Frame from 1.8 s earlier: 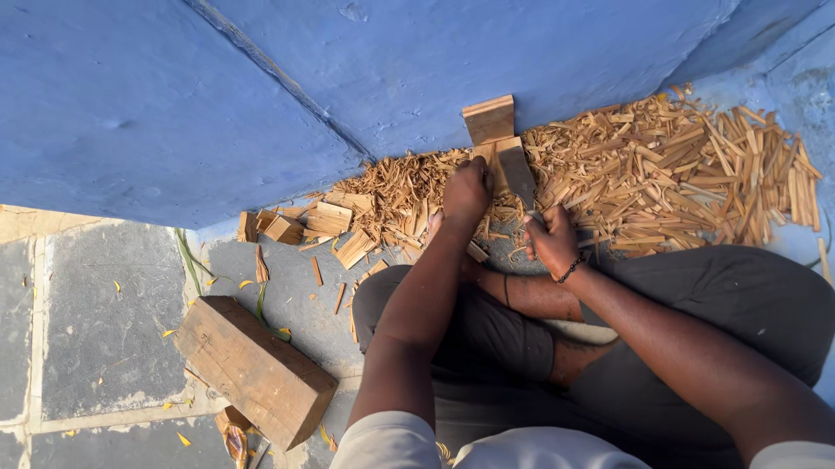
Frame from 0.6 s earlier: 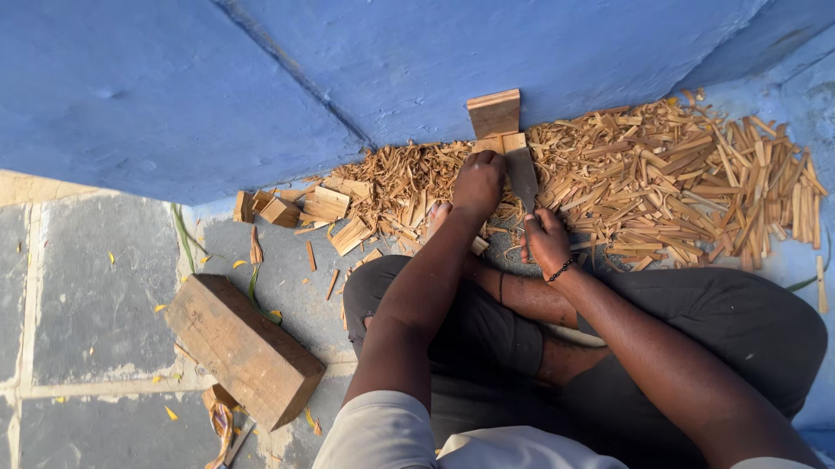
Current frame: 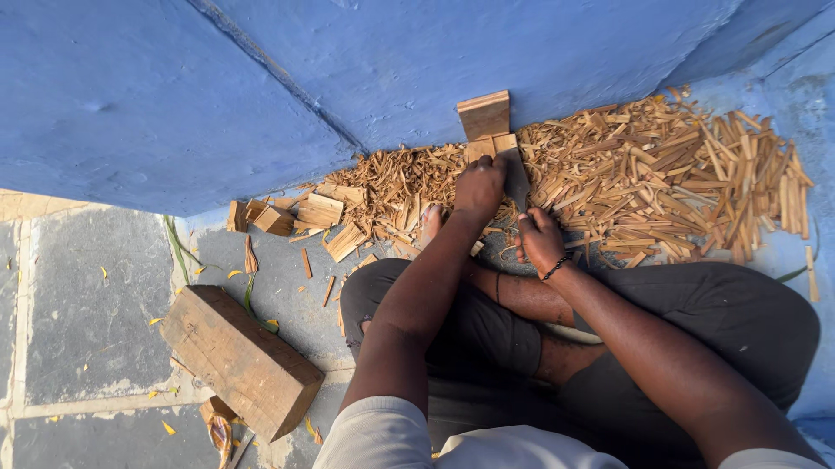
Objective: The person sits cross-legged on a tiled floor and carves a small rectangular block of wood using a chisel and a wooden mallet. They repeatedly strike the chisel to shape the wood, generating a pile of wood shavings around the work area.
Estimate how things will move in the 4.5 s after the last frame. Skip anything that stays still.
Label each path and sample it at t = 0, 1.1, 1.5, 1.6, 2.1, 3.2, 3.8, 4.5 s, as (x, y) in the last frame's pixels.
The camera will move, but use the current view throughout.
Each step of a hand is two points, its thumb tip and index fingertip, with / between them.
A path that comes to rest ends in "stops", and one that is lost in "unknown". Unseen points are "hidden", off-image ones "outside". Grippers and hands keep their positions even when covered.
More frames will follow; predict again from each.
wide-bladed chisel with wooden handle: (521, 202) (523, 203) (524, 205) (526, 206) (528, 206) (514, 222) (512, 219) (518, 199)
right hand: (520, 216)/(517, 223) (524, 217)/(521, 222) (525, 219)/(522, 223) (526, 219)/(522, 223) (529, 221)/(525, 225) (518, 241)/(526, 210) (514, 235)/(521, 204) (513, 208)/(521, 181)

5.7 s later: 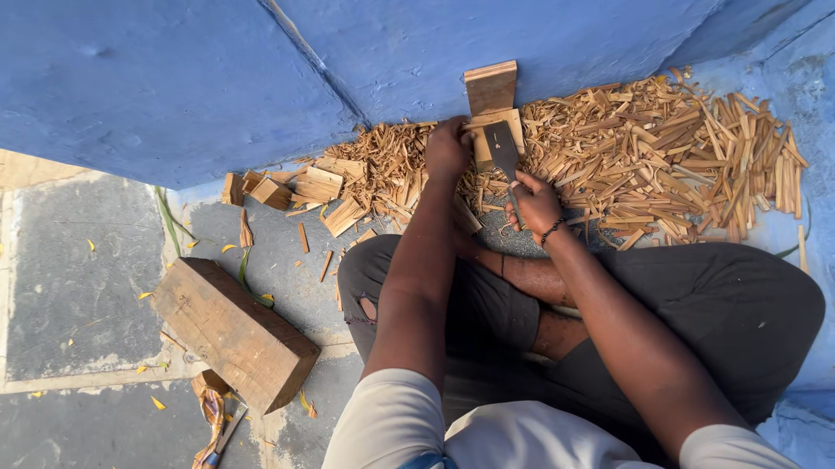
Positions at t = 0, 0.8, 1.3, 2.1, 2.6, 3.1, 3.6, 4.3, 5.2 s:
wide-bladed chisel with wooden handle: (510, 172) (568, 132) (514, 85) (507, 100) (524, 89) (498, 115) (523, 121) (497, 123) (501, 118)
small thin wooden stick: (475, 125) (484, 139) (489, 148) (488, 149) (489, 149) (491, 150) (493, 150) hidden (490, 155)
left hand: (467, 131)/(464, 117) (460, 148)/(458, 149) (478, 149)/(470, 147) (480, 152)/(472, 144) (479, 143)/(476, 144) (477, 148)/(472, 150) (478, 147)/(474, 150) (479, 158)/(472, 156) (479, 158)/(473, 156)
right hand: (511, 186)/(512, 170) (537, 121)/(565, 122) (499, 61)/(519, 64) (508, 57)/(507, 83) (536, 49)/(529, 70) (501, 91)/(498, 109) (553, 82)/(541, 103) (522, 86)/(506, 104) (499, 88)/(507, 94)

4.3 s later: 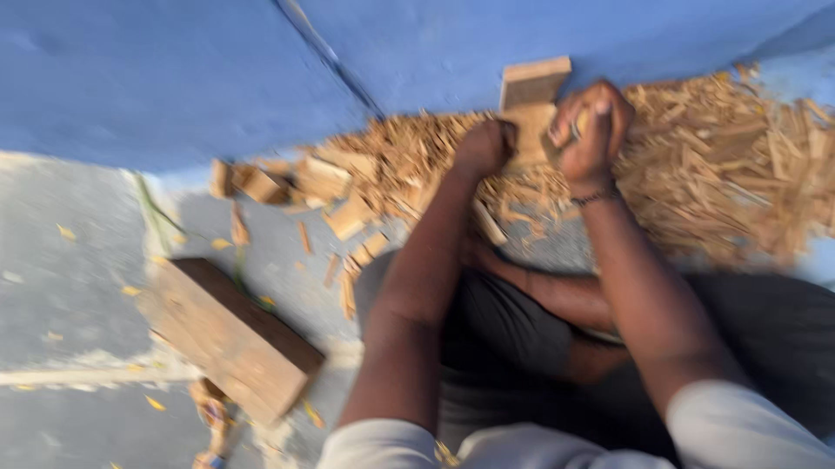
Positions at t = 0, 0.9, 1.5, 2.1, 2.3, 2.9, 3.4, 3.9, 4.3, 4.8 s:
wide-bladed chisel with wooden handle: (569, 132) (575, 125) (582, 121) (601, 116) (643, 113) (606, 109) (631, 113) (596, 126) (595, 120) (606, 115)
right hand: (617, 92)/(581, 105) (580, 87)/(587, 94) (611, 101)/(599, 98) (610, 81)/(616, 98) (687, 89)/(683, 97) (643, 72)/(645, 85) (662, 84)/(668, 96) (599, 88)/(611, 101) (605, 83)/(618, 94) (632, 72)/(636, 83)

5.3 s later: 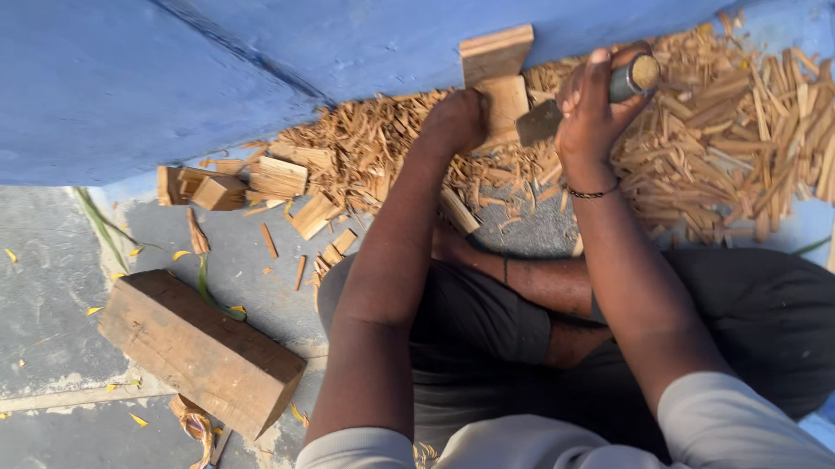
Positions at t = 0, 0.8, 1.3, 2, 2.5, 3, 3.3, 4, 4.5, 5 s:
wide-bladed chisel with wooden handle: (579, 103) (604, 95) (583, 94) (597, 114) (598, 110) (560, 93) (672, 85) (798, 145) (789, 133) (782, 128)
left hand: (480, 122)/(476, 119) (477, 119)/(469, 117) (476, 119)/(469, 113) (483, 129)/(475, 125) (486, 122)/(480, 118) (482, 118)/(482, 101) (468, 126)/(467, 115) (426, 139)/(406, 112) (404, 111)/(406, 101) (401, 93)/(401, 86)
right hand: (597, 52)/(607, 69) (651, 43)/(673, 43) (643, 35)/(642, 45) (608, 98)/(619, 97) (593, 78)/(616, 69) (535, 77)/(553, 85) (629, 72)/(648, 79) (809, 117)/(821, 124) (767, 109)/(786, 110) (769, 104)/(782, 95)

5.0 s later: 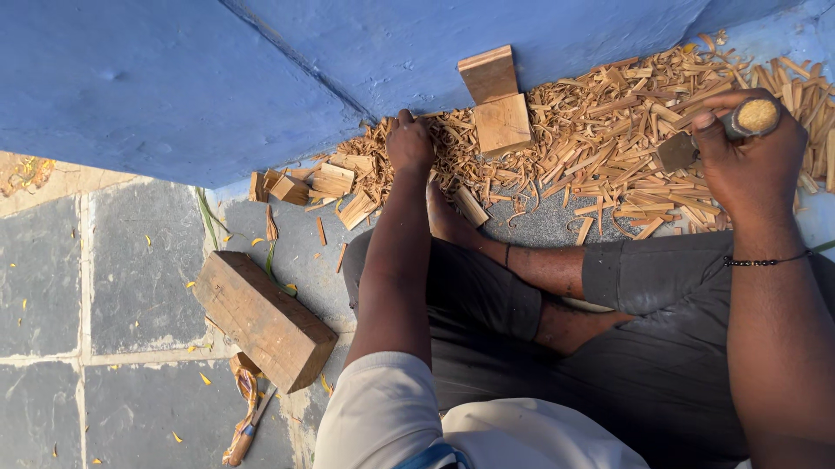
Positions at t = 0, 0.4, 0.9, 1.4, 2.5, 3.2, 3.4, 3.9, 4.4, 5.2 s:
wide-bladed chisel with wooden handle: (710, 135) (701, 138) (690, 147) (676, 150) outside outside outside outside outside outside
left hand: (421, 127)/(422, 122) (402, 104)/(404, 107) (416, 101)/(424, 97) (432, 97)/(431, 98) (630, 236)/(682, 196) (655, 200)/(702, 171) (659, 191)/(697, 157) (679, 177)/(702, 129) (656, 205)/(713, 174) (704, 170)/(743, 134)
right hand: (688, 113)/(710, 110) (680, 117)/(702, 111) (673, 135)/(690, 132) (658, 142)/(676, 133) outside outside outside outside outside outside

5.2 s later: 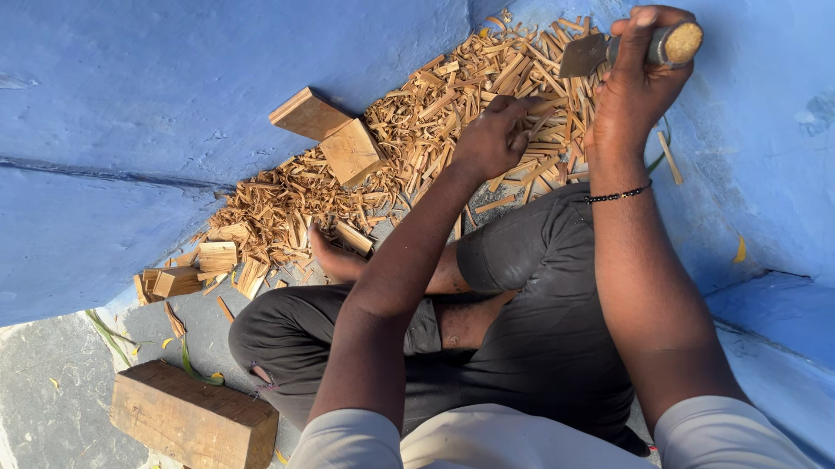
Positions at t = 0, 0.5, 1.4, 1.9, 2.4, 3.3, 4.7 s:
wide-bladed chisel with wooden handle: (622, 50) (620, 48) (497, 146) (437, 194) (413, 188) (415, 170) (421, 220)
small thin wooden stick: hidden hidden (397, 155) (353, 171) (340, 163) (355, 145) (360, 146)
left hand: (523, 139)/(537, 98) (529, 130)/(537, 113) (376, 145)/(382, 129) (338, 162)/(349, 155) (343, 175)/(337, 180) (369, 168)/(369, 164) (409, 195)/(387, 166)
right hand: (646, 19)/(636, 26) (636, 17)/(632, 22) (440, 152)/(445, 132) (421, 195)/(434, 170) (405, 218)/(427, 225) (422, 197)/(423, 167) (420, 238)/(421, 190)

